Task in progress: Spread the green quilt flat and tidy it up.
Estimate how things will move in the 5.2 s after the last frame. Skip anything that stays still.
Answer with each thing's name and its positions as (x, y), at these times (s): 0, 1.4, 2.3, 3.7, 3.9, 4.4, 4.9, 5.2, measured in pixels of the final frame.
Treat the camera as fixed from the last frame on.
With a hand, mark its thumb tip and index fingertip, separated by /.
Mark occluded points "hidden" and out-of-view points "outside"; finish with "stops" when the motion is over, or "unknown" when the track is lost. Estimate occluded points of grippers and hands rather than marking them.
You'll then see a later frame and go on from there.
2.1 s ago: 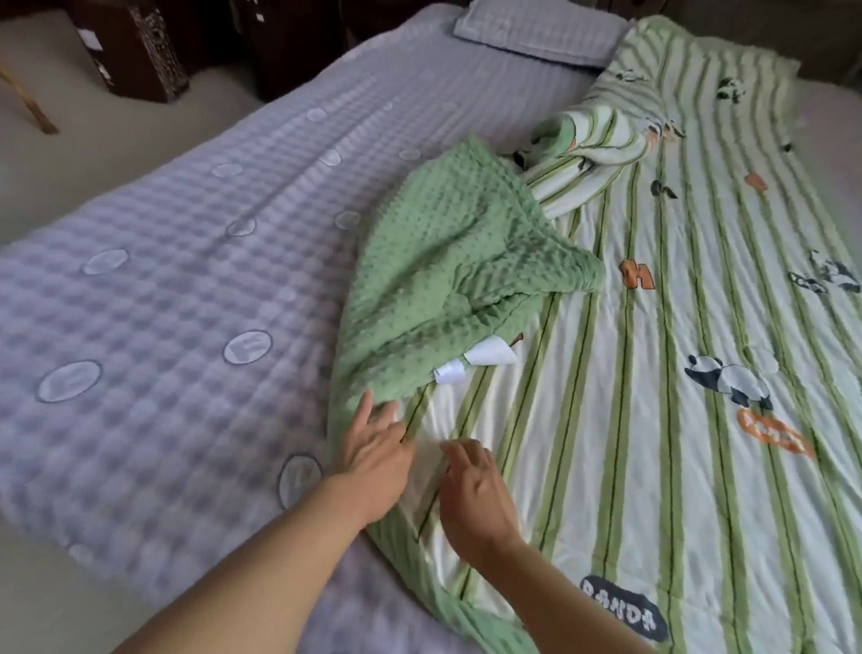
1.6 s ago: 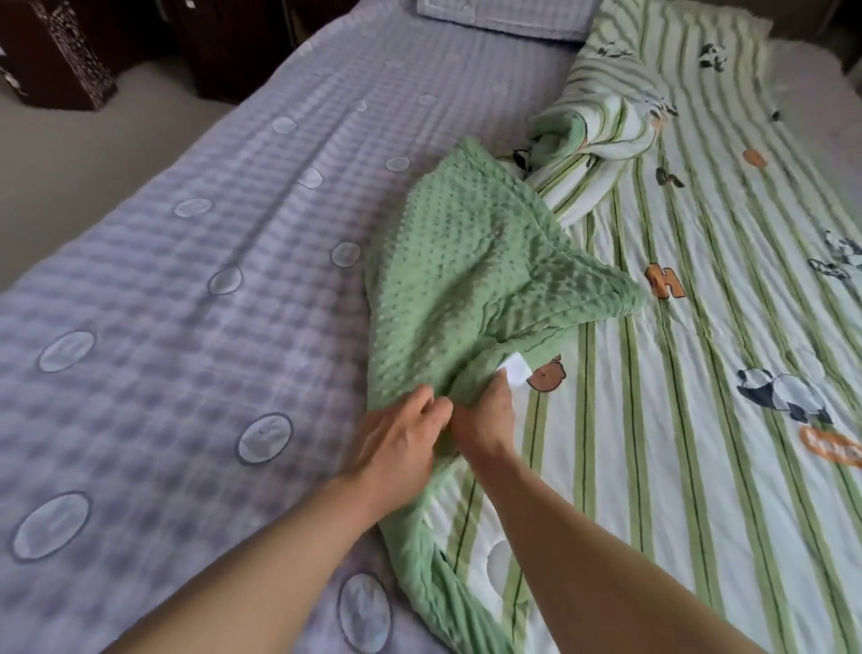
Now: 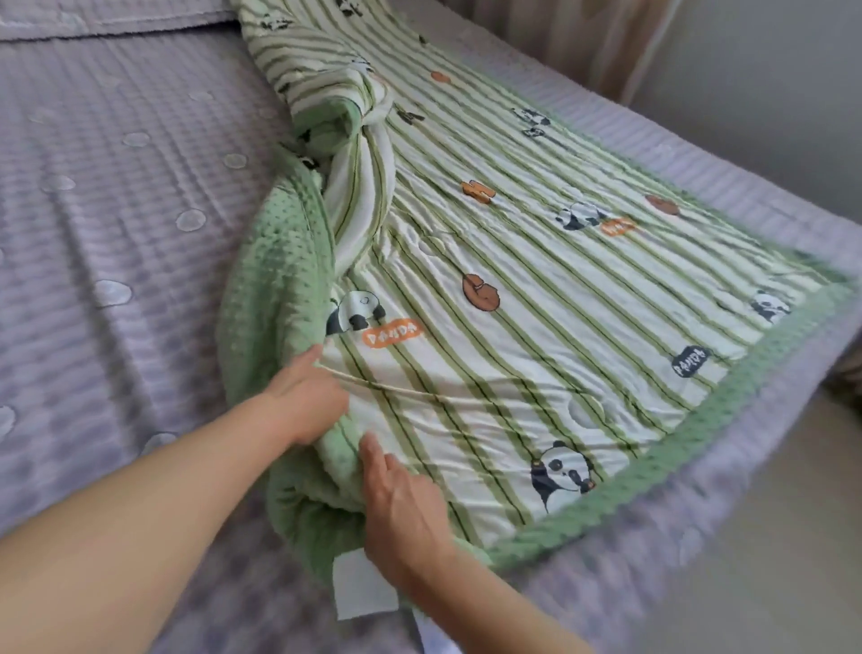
green striped panda quilt: (471, 283) (159, 449) (321, 386) (494, 280) (494, 280) (494, 280) (461, 289) (412, 255)
left hand: (332, 397)/(329, 393) outside outside (67, 311)/(125, 284) (112, 253)/(166, 236) (204, 218)/(237, 214) (146, 209)/(146, 218) (38, 211)/(37, 217)
right hand: (382, 489)/(374, 412) outside outside (81, 354)/(130, 310) (120, 298)/(163, 266) (180, 273)/(217, 284) (119, 277)/(119, 277) outside/(1, 282)

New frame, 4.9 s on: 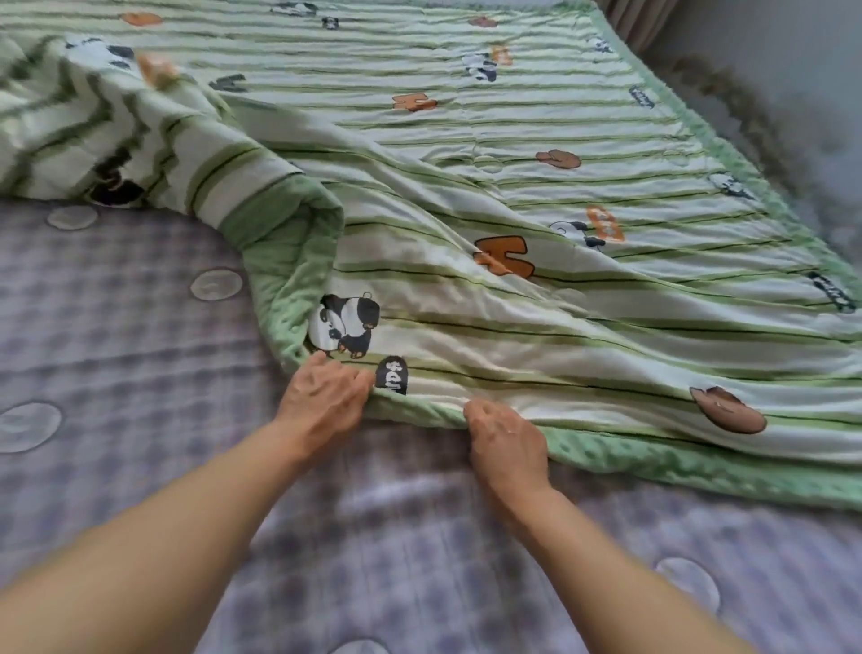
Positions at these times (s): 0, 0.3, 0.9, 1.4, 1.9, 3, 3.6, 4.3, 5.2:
green striped panda quilt: (458, 202) (422, 210) (387, 238) (353, 240) (337, 180) (265, 129) (260, 128) (184, 108) (106, 121)
left hand: (354, 392)/(349, 406) (333, 543)/(334, 553) outside (81, 566)/(107, 472) (48, 443)/(78, 350) (83, 200)/(114, 137) (80, 161)/(88, 152) outside outside
right hand: (485, 440)/(475, 446) (518, 577)/(498, 587) outside/(461, 632) (147, 597)/(163, 550) (245, 403)/(247, 333) (253, 220)/(240, 168) (247, 156)/(215, 156) (166, 77)/(164, 73) outside

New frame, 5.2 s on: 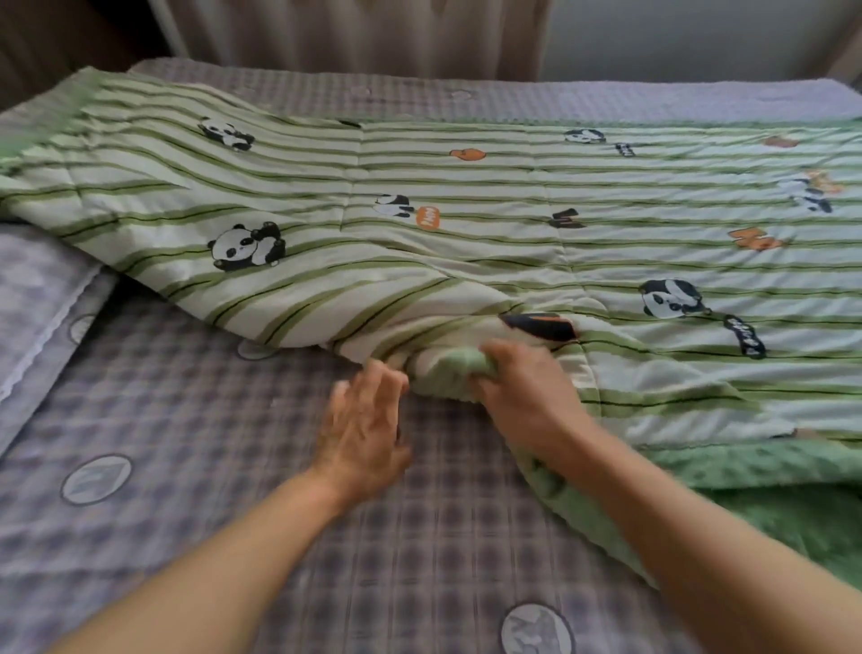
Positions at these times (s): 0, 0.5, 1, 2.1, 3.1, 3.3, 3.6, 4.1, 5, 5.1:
green striped panda quilt: (498, 263) (506, 205) (467, 321) hidden hidden outside outside outside outside outside
left hand: (416, 437)/(410, 379) (264, 241)/(229, 230) (298, 452)/(294, 354) unknown
right hand: (471, 364)/(470, 364) (551, 290)/(519, 284) (286, 538)/(347, 424) outside unknown

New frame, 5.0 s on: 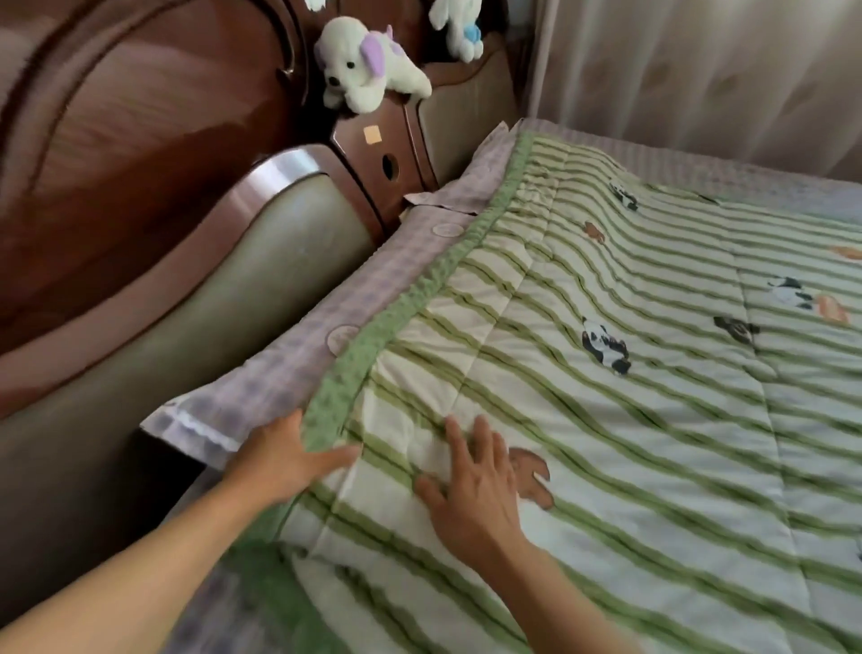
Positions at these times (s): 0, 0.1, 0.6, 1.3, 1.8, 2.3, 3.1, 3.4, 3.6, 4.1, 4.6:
green striped panda quilt: (620, 405) (644, 439) (789, 556) (795, 506) (584, 416) stops
purple checked bedsheet: (209, 620) (209, 620) (209, 620) (209, 620) (209, 620) (209, 620) outside outside outside outside outside
left hand: (368, 440)/(326, 414) (328, 492)/(295, 443) (486, 650)/(462, 582) outside outside outside outside outside outside outside/(172, 629) outside/(274, 644)
right hand: (420, 469)/(447, 408) (409, 518)/(429, 443) outside/(601, 637) outside outside outside outside outside outside outside outside

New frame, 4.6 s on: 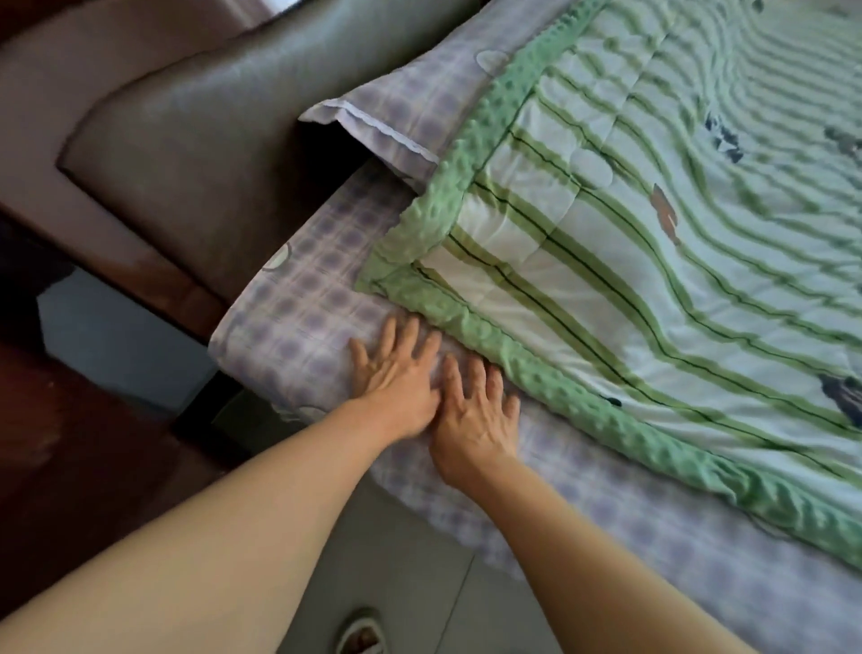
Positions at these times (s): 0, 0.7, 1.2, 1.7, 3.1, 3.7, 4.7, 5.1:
green striped panda quilt: (687, 243) (687, 243) (687, 243) outside outside outside outside outside
left hand: (444, 375)/(435, 320) (832, 639)/outside outside outside outside outside outside outside
right hand: (440, 406)/(454, 347) outside outside outside outside outside outside outside

